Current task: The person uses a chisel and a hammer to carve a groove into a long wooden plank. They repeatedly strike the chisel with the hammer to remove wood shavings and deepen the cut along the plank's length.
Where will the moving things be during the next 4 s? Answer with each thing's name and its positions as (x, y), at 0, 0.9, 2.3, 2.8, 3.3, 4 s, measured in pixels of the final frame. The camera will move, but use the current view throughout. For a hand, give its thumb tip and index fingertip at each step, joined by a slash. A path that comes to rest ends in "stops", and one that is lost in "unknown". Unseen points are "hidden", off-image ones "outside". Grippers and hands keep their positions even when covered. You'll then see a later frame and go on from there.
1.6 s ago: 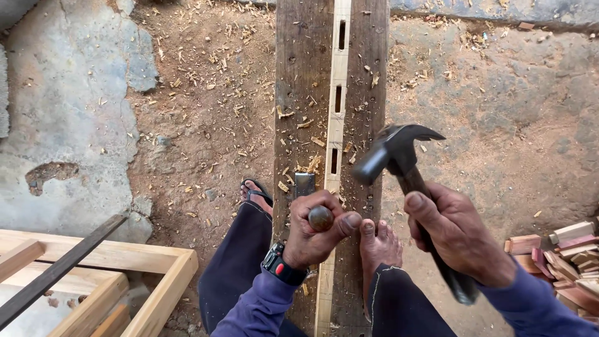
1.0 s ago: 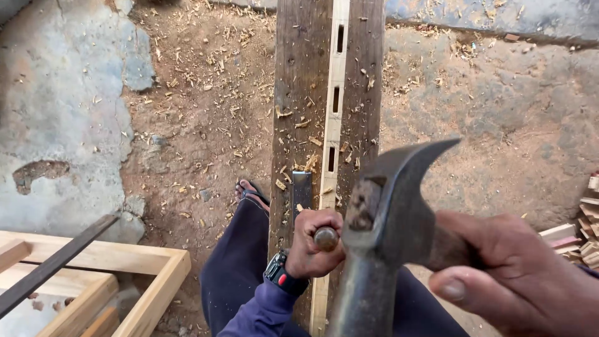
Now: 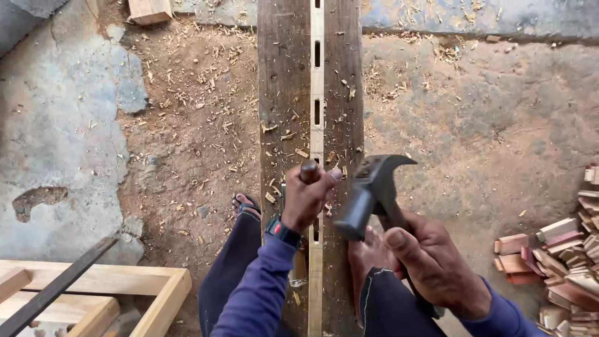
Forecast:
claw hammer with dark handle: (393, 220) (417, 235) (409, 241) (423, 233) (400, 199) (373, 182)
narrow chisel with round-ended handle: (311, 183) (310, 220) (343, 228) (327, 191) (324, 180) (319, 224)
left hand: (337, 179)/(325, 190) (340, 212)/(328, 221) (365, 228)/(355, 231) (356, 184)/(339, 195) (349, 165)/(337, 174) (343, 201)/(330, 212)
right hand: (394, 238)/(375, 233) (420, 242)/(394, 244) (413, 254)/(406, 260) (430, 241)/(414, 252) (400, 203)/(397, 214) (364, 176)/(377, 191)

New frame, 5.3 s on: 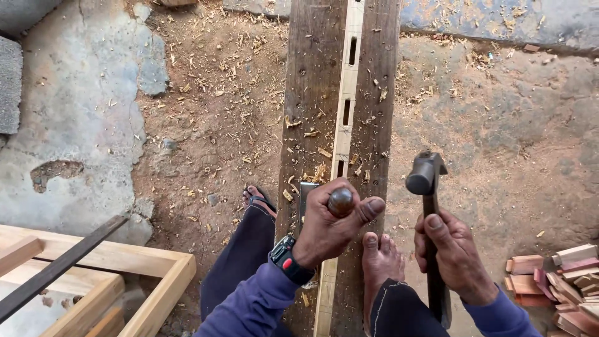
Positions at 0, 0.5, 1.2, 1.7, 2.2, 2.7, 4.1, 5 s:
claw hammer with dark handle: (432, 225) (437, 227) (412, 298) (428, 245) (370, 259) (367, 266) (441, 234) (428, 228)
narrow chisel with round-ended handle: (340, 205) (341, 213) (349, 266) (352, 231) hidden hidden (364, 183) (355, 188)
left hand: (378, 204)/(356, 212) (376, 214)/(355, 220) (357, 283)/(361, 260) (377, 242)/(365, 240) (359, 259)/(350, 253) (354, 253)/(349, 251) (397, 183)/(376, 188) (386, 182)/(370, 192)
right hand: (432, 218)/(417, 228) (445, 225)/(424, 231) (415, 318)/(433, 301) (434, 271)/(421, 259) (391, 286)/(414, 269) (370, 291)/(367, 248) (447, 239)/(426, 237) (425, 212)/(418, 231)

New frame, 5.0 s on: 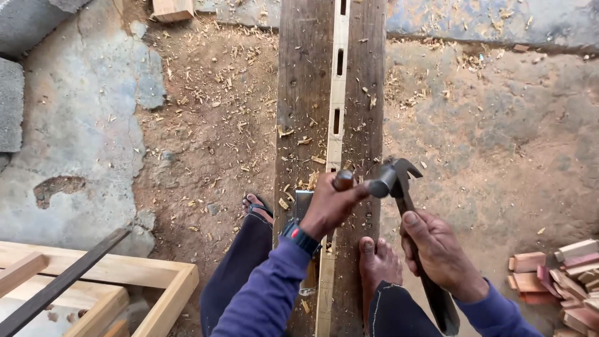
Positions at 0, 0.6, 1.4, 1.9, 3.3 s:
claw hammer with dark handle: (414, 229) (403, 210) (385, 192) (381, 204) hidden
narrow chisel with round-ended handle: (341, 192) (337, 187) (341, 220) (344, 245) (228, 301)
left hand: (370, 185)/(356, 196) (365, 176)/(351, 186) (352, 168)/(350, 167) (373, 248)/(353, 249) (261, 334)/(244, 336)
right hand: (410, 214)/(404, 232) (395, 192)/(394, 208) (368, 196)/(397, 210) (368, 190)/(377, 207) (517, 160)/(523, 148)

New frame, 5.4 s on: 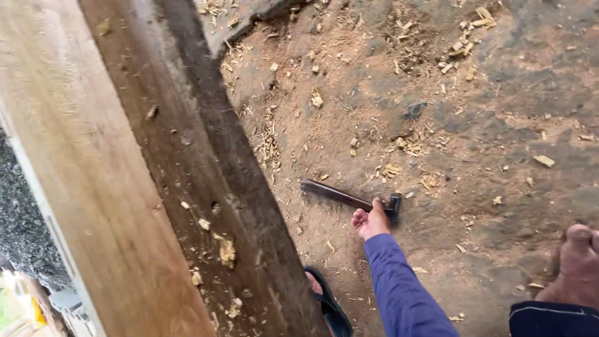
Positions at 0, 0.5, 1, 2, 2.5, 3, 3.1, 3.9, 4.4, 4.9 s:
claw hammer with dark handle: (354, 201) (408, 269) (452, 309) outside outside outside outside outside outside outside
right hand: (377, 197)/(362, 209) (423, 260)/(431, 260) outside outside outside outside outside outside outside outside

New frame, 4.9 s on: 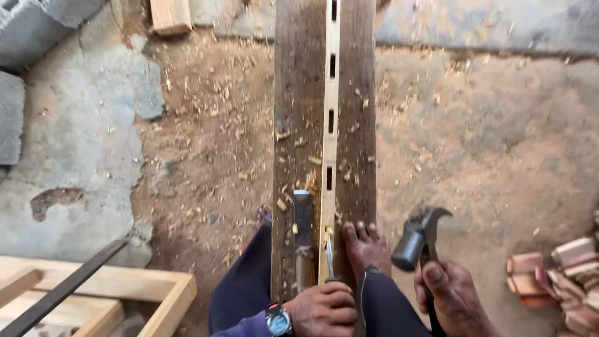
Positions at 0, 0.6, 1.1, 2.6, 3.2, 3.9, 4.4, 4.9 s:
claw hammer with dark handle: (429, 267) (430, 266) (422, 261) (417, 182) (402, 218) (405, 167) (418, 152) (400, 147)
narrow chisel with round-ended handle: (332, 279) (292, 243) (321, 199) (348, 186) (326, 194) (335, 187) (335, 183) (336, 182)
left hand: (340, 332)/(342, 321) (326, 240)/(320, 239) (352, 194)/(338, 199) (368, 182)/(354, 185) (350, 185)/(341, 190) (358, 184)/(348, 183) (360, 180)/(353, 178) (358, 180)/(349, 182)
right hand: (433, 272)/(421, 283) (434, 268)/(420, 279) (425, 262)/(411, 272) (390, 170)/(404, 196) (394, 218)/(393, 230) (393, 174)/(401, 185) (406, 154)/(410, 165) (377, 138)/(400, 165)

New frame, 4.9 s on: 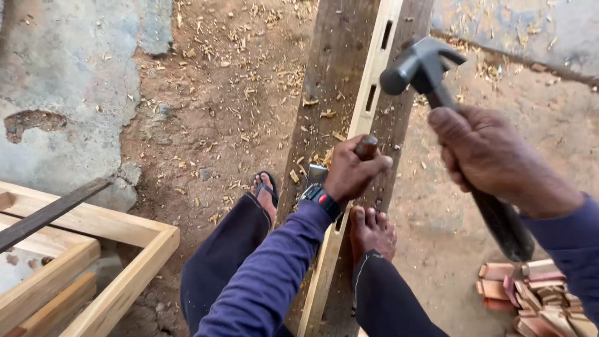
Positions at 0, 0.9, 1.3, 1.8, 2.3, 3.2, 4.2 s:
claw hammer with dark handle: (454, 131) (442, 228) (456, 228) (394, 266) (501, 240) (464, 217) (399, 147)
narrow chisel with round-ended handle: (362, 159) (333, 216) (344, 234) (350, 200) (355, 164) (375, 268) (342, 260)
left hand: (388, 161)/(375, 161) (369, 221)/(354, 220) (376, 242)/(362, 240) (365, 248)/(361, 241) (384, 173)/(386, 177) (404, 275)/(389, 269) (369, 318)/(358, 306)
right hand: (431, 117)/(445, 151) (438, 227)/(418, 233) (455, 267)/(464, 258) (397, 292)/(411, 272) (479, 254)/(445, 250) (442, 211)/(435, 217) (369, 196)/(383, 215)

